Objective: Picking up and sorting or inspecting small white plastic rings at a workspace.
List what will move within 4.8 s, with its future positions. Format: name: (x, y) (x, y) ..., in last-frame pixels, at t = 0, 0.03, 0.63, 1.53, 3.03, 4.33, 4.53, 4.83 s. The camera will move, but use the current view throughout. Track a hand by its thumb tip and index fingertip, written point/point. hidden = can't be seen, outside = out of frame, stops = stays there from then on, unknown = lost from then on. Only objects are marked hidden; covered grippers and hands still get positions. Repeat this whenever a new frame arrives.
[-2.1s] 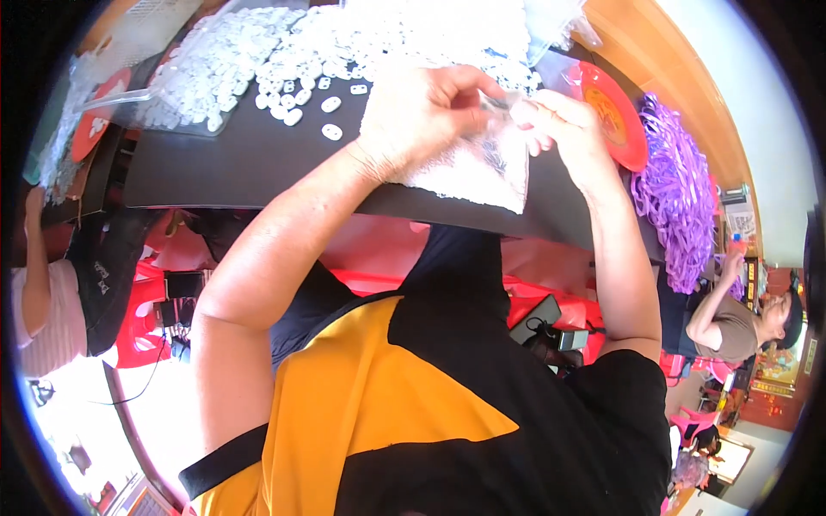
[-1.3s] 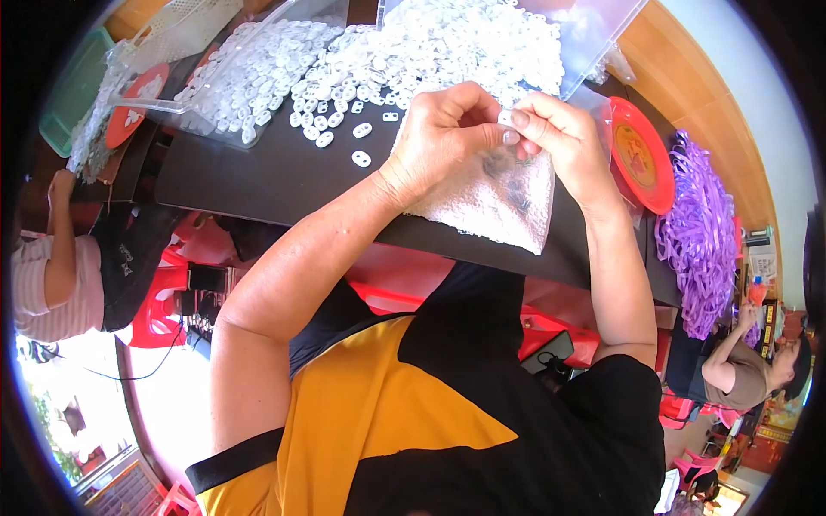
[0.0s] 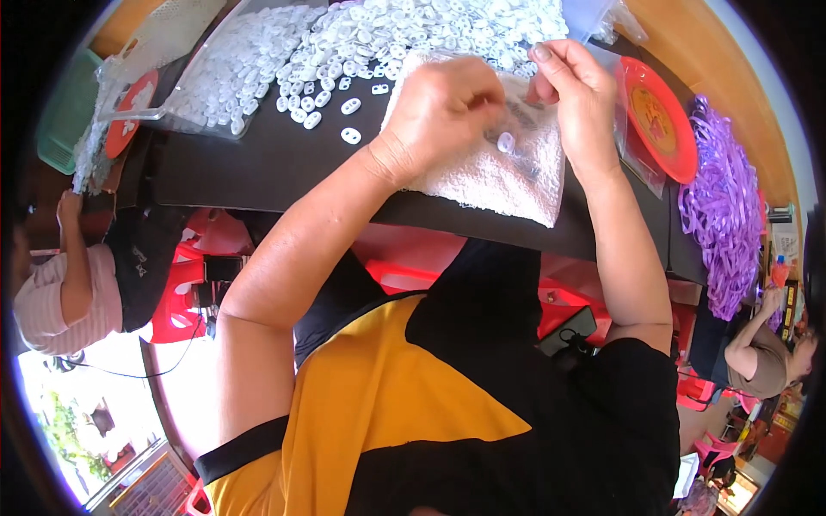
white oval plastic ring: (506, 143) (506, 143) outside hidden hidden hidden hidden hidden
white oval plastic ring: (351, 135) (351, 135) (351, 135) (348, 139) hidden (342, 161) stops
small clear plastic bag: hidden hidden (503, 71) (483, 87) (489, 97) (482, 97) (486, 101) (487, 106)
left hand: (497, 112)/(494, 100) (499, 121)/(497, 108) outside (351, 145)/(346, 131) (481, 97)/(481, 113) (476, 108)/(475, 114) (483, 114)/(480, 118) (480, 120)/(480, 116)
right hand: (536, 51)/(528, 57) (538, 51)/(531, 57) (526, 78)/(524, 77) (521, 105)/(511, 101) (506, 107)/(502, 94) (495, 100)/(502, 102) (494, 103)/(505, 109) (496, 111)/(496, 117)

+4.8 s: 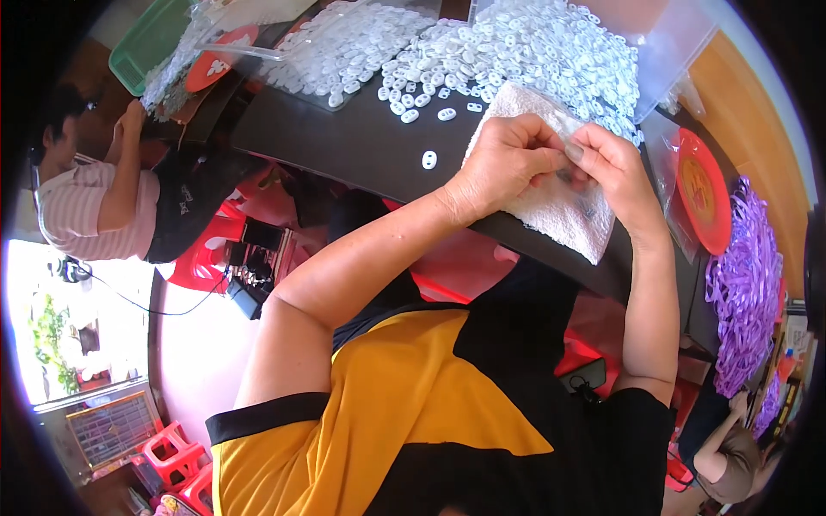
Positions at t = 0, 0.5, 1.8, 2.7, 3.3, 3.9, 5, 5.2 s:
small clear plastic bag: (565, 146) (561, 138) (570, 120) (560, 108) (561, 110) stops
left hand: (557, 156)/(557, 153) (476, 108)/(473, 102) (567, 123)/(562, 110) (552, 104)/(552, 110) (554, 111)/(550, 115) stops
right hand: (572, 152)/(570, 158) (575, 148)/(576, 145) (577, 104)/(572, 105) (572, 104)/(570, 103) (576, 116)/(574, 107) stops

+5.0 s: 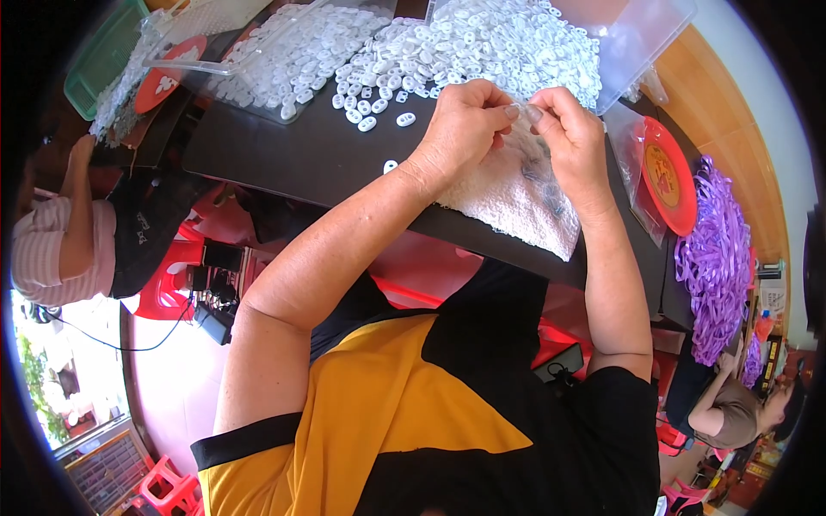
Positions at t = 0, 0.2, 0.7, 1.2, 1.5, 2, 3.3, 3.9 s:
small clear plastic bag: (524, 114) (524, 114) (523, 112) (517, 112) (511, 113) (516, 115) hidden (410, 18)
left hand: (515, 110)/(511, 117) (515, 111)/(511, 118) (515, 111)/(511, 119) (512, 112)/(508, 118) (510, 109)/(506, 115) (510, 107)/(508, 110) (542, 132)/(545, 129) (409, 32)/(411, 39)
right hand: (538, 115)/(536, 105) (536, 114)/(535, 106) (540, 114)/(535, 105) (527, 115)/(526, 112) (517, 108)/(515, 113) (496, 208)/(482, 200) unknown

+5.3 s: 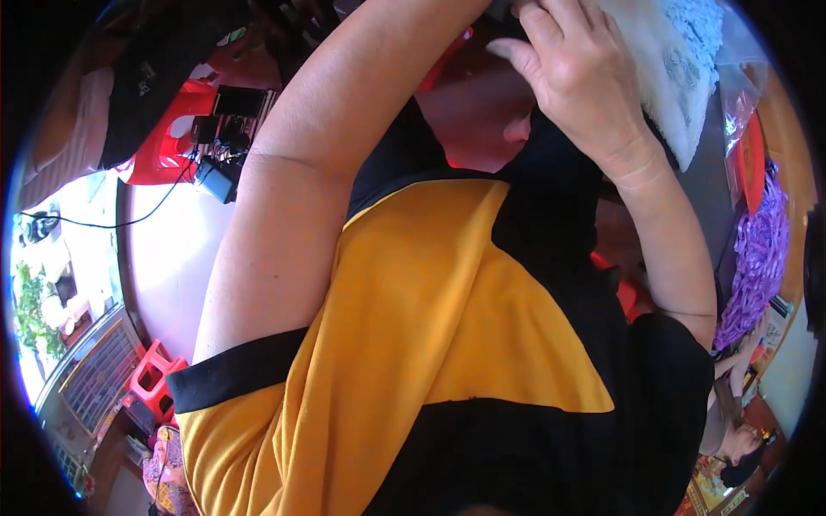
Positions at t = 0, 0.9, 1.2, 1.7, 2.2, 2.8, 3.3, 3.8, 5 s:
white oval plastic ring: hidden (696, 23) (699, 7) (684, 27) (686, 25) (689, 22) (689, 14) (683, 8) hidden
small clear plastic bag: hidden outside (679, 1) hidden hidden (668, 12) (669, 11) (668, 11) (661, 15)
right hand: (509, 52)/(536, 30) (694, 20)/(688, 4) (698, 12)/(689, 3) (703, 32)/(692, 21) (700, 41)/(692, 30) (695, 22)/(688, 11) (694, 18)/(692, 6) (686, 11)/outside (679, 10)/(668, 12)

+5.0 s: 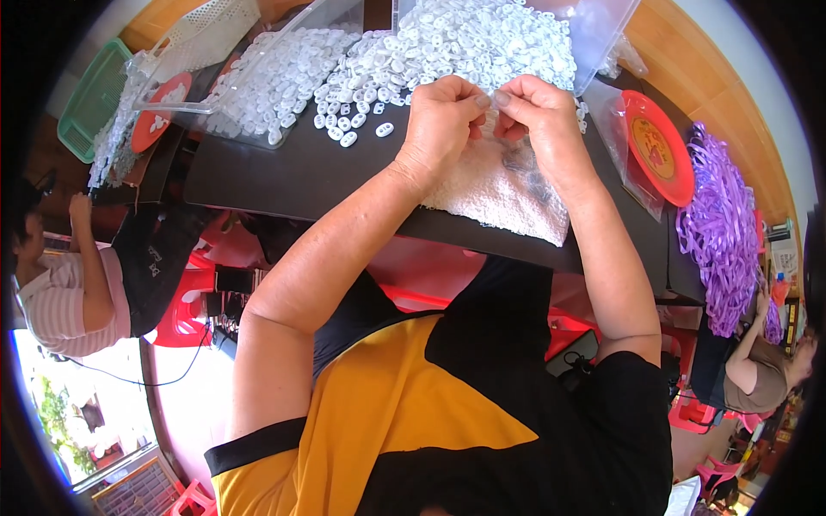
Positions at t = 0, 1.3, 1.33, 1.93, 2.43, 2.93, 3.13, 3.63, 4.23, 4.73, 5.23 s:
white oval plastic ring: hidden (588, 177) (589, 178) (589, 176) (587, 177) (574, 148) (542, 141) (533, 128) (522, 105) hidden hidden
small clear plastic bag: (490, 110) (502, 103) (503, 104) (505, 108) (508, 108) (552, 138) (535, 140) (533, 132) (523, 109) hidden hidden
left hand: (487, 99)/(486, 106) (492, 99)/(491, 102) (492, 99)/(491, 102) (496, 102)/(494, 106) (490, 99)/(493, 107) (529, 147)/(538, 130) (528, 154)/(540, 132) (529, 144)/(527, 122) (513, 115)/(503, 100) (295, 14)/(293, 3) (494, 136)/(496, 130)
right hand: (500, 91)/(495, 101) (589, 179)/(600, 179) (589, 179)/(600, 179) (588, 177)/(598, 179) (588, 177)/(597, 181) (578, 147)/(577, 158) (551, 136)/(547, 144) (545, 118)/(540, 133) (538, 98)/(525, 111) (517, 71)/(509, 90) (517, 66)/(514, 82)

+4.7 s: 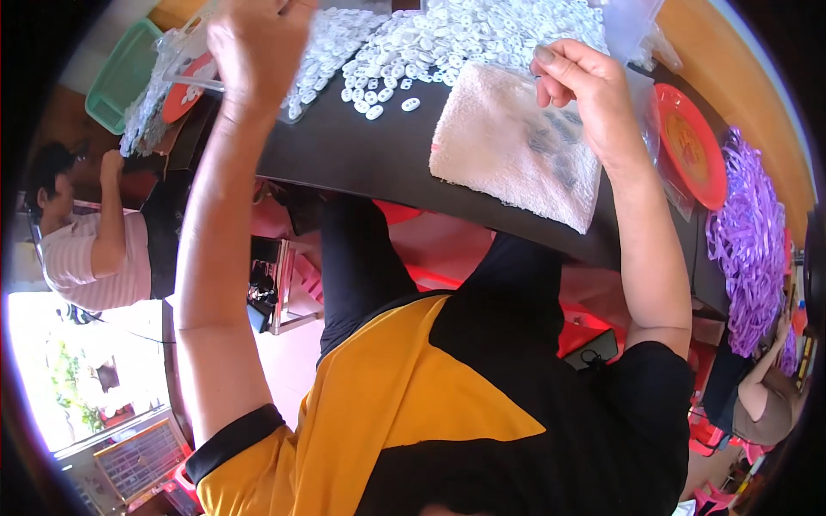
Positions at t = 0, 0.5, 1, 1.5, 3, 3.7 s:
small clear plastic bag: (523, 71) (530, 61) (523, 76) (529, 94) (515, 121) (519, 108)
left hand: outside (522, 117)/(525, 112) (499, 94)/(495, 87) (523, 102)/(518, 84) (499, 109)/(509, 122) (408, 88)/(398, 85)
right hand: (543, 50)/(536, 70) (544, 46)/(542, 63) (539, 58)/(547, 79) (530, 91)/(536, 108) (525, 113)/(516, 110) (534, 111)/(523, 101)

